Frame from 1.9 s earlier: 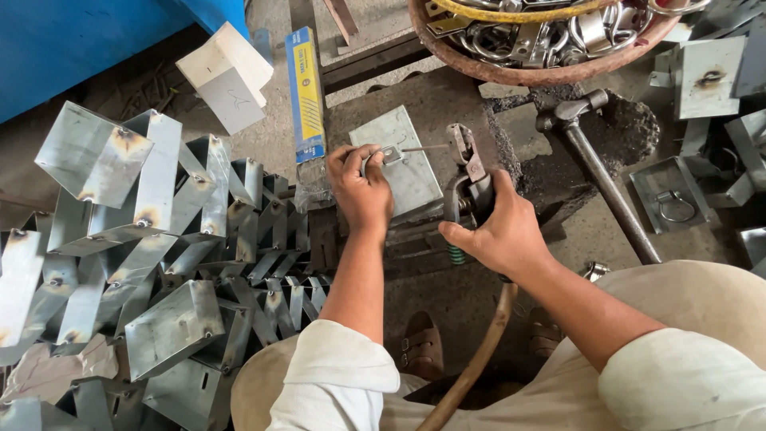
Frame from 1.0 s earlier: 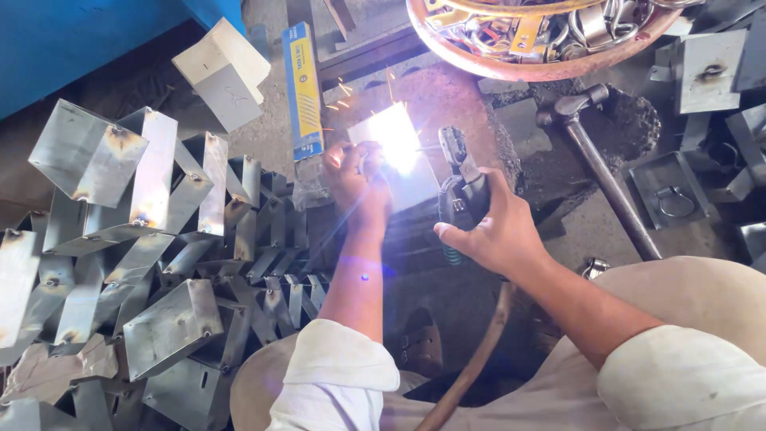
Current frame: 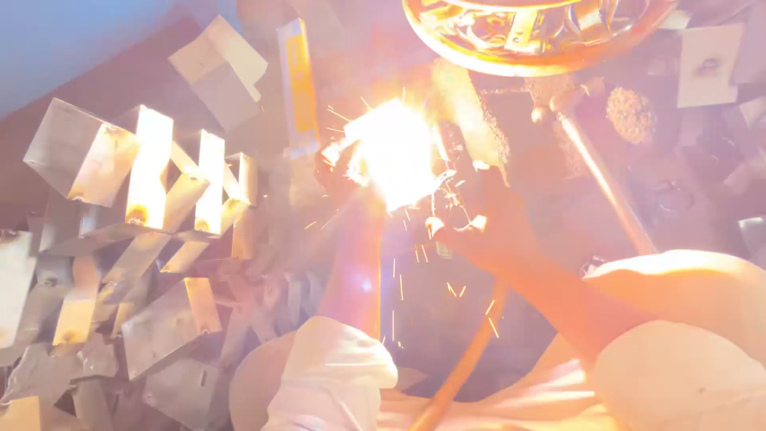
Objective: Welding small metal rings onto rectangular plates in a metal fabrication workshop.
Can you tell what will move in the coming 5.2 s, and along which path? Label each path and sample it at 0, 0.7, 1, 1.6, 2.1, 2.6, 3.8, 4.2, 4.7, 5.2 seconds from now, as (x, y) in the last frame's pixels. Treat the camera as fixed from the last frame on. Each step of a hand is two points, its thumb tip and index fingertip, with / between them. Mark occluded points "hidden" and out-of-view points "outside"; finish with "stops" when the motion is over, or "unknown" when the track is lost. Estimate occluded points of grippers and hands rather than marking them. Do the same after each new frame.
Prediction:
electrode holder with cable: (461, 186) (605, 150) (645, 151) (668, 163) (539, 212) (520, 209) (519, 210) (518, 205) (397, 304) (353, 288)
metal tray with ring latch: (393, 156) (417, 173) (407, 158) (425, 161) (431, 183) (432, 175) stops
left hand: (371, 155)/(370, 144) (472, 207)/(384, 196) (443, 195)/(378, 190) (371, 220)/(411, 202) (396, 239)/(360, 160) (412, 285)/(407, 274) (434, 285)/(430, 272) (438, 290)/(434, 280) (492, 364)/(492, 325) (497, 359)/(502, 311)
right hand: (430, 224)/(468, 170) (527, 182)/(585, 141) (554, 179)/(612, 147) (573, 178)/(619, 153) (495, 234)/(542, 179) (483, 234)/(525, 186) (485, 232)/(525, 186) (514, 211)/(521, 171) (469, 295)/(461, 241) (443, 274)/(435, 228)

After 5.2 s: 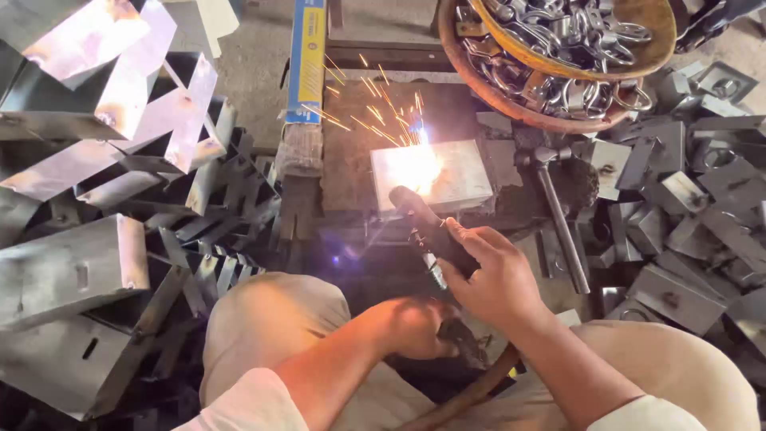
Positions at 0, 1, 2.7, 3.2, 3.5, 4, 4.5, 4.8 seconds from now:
electrode holder with cable: (440, 239) (401, 240) outside outside stops
metal tray with ring latch: (431, 177) (431, 177) (458, 190) (552, 268) outside hidden hidden hidden
left hand: (453, 355)/(457, 314) (449, 352)/(450, 314) (408, 229)/(403, 140) (546, 259)/(584, 205) outside (313, 269)/(312, 231) unknown
right hand: (443, 263)/(449, 219) (434, 260)/(443, 217) outside/(705, 422) outside outside outside (581, 249)/(578, 246) (568, 243)/(569, 241)

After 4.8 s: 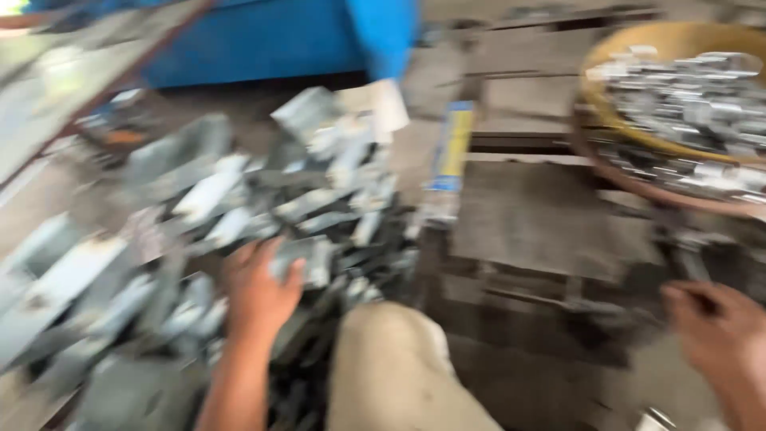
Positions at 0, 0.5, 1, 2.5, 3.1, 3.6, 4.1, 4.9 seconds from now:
slotted rectangular metal tray: (308, 116) (308, 116) (333, 103) (544, 248) (537, 299) (548, 299) (525, 272) (525, 272)
steel ring latch: hidden hidden hidden hidden hidden (679, 138) (648, 305) (610, 305)
left hand: (296, 265)/(277, 240) (314, 201)/(289, 175) (339, 145)/(323, 128) (556, 290)/(543, 290) (670, 179)/(658, 170) (659, 138)/(679, 146) (665, 235)/(668, 236) (605, 336)/(605, 322)
right hand: (668, 292)/(671, 291) (637, 299)/(640, 296) (703, 272)/outside (529, 309)/(531, 298) (532, 304)/(532, 292) (541, 297)/(540, 287) (671, 275)/(668, 244) (649, 278)/(585, 268)

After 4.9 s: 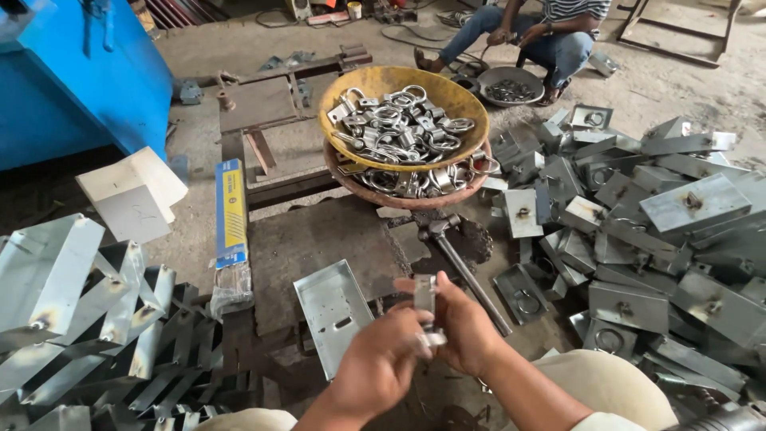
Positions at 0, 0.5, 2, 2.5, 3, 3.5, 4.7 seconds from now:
slotted rectangular metal tray: (335, 316) (335, 316) (335, 316) (335, 316) (352, 338) (326, 281) (311, 261)
steel ring latch: (425, 314) (333, 283) (351, 291) (355, 287) (351, 304) (325, 274) (321, 257)
metal-handled hammer: (464, 269) (457, 253) (367, 342) (374, 345) (386, 321) (440, 262) (391, 255)
left hand: (427, 350)/(423, 335) (325, 257)/(322, 260) (345, 267)/(344, 265) (342, 272)/(336, 269) (339, 283)/(332, 277) (337, 320)/(328, 304) (319, 255)/(313, 250)
right hand: (445, 274)/(400, 284) (468, 280)/(481, 271) (446, 370)/(443, 341) (452, 381)/(452, 355) (481, 339)/(487, 315) (465, 296)/(463, 271) unknown

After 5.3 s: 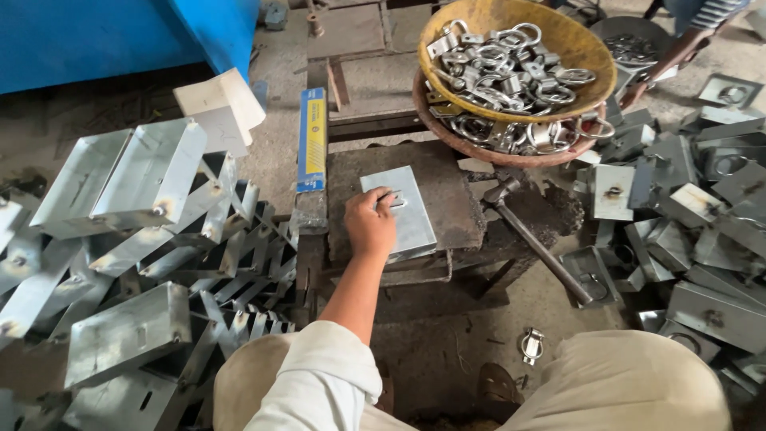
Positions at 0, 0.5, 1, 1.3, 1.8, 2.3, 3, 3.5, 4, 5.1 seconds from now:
electrode holder with cable: hidden (545, 218) (455, 229) (446, 229) (442, 230) (441, 231) (438, 231) (438, 232) (444, 230) (455, 222)

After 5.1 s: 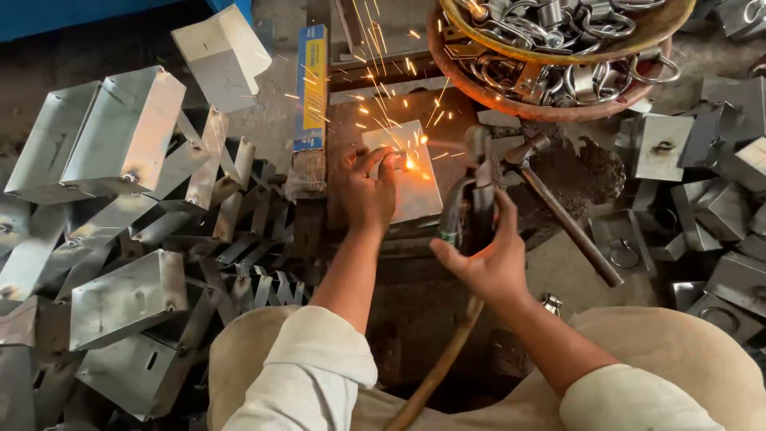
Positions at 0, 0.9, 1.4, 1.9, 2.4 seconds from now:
electrode holder with cable: (475, 198) (577, 211) (589, 220) (536, 240) (529, 273)
slotted rectangular metal tray: (402, 171) (388, 167) (401, 180) (405, 176) (357, 136)
steel ring latch: (401, 160) (383, 154) (397, 154) (400, 150) (367, 143)
left hand: (392, 158)/(386, 151) (418, 204)/(361, 181) (351, 229)/(432, 228) (357, 230)/(432, 214) (323, 175)/(334, 170)
right hand: (435, 242)/(489, 188) (532, 240)/(600, 204) (546, 247)/(606, 212) (515, 289)/(563, 228) (520, 328)/(555, 254)

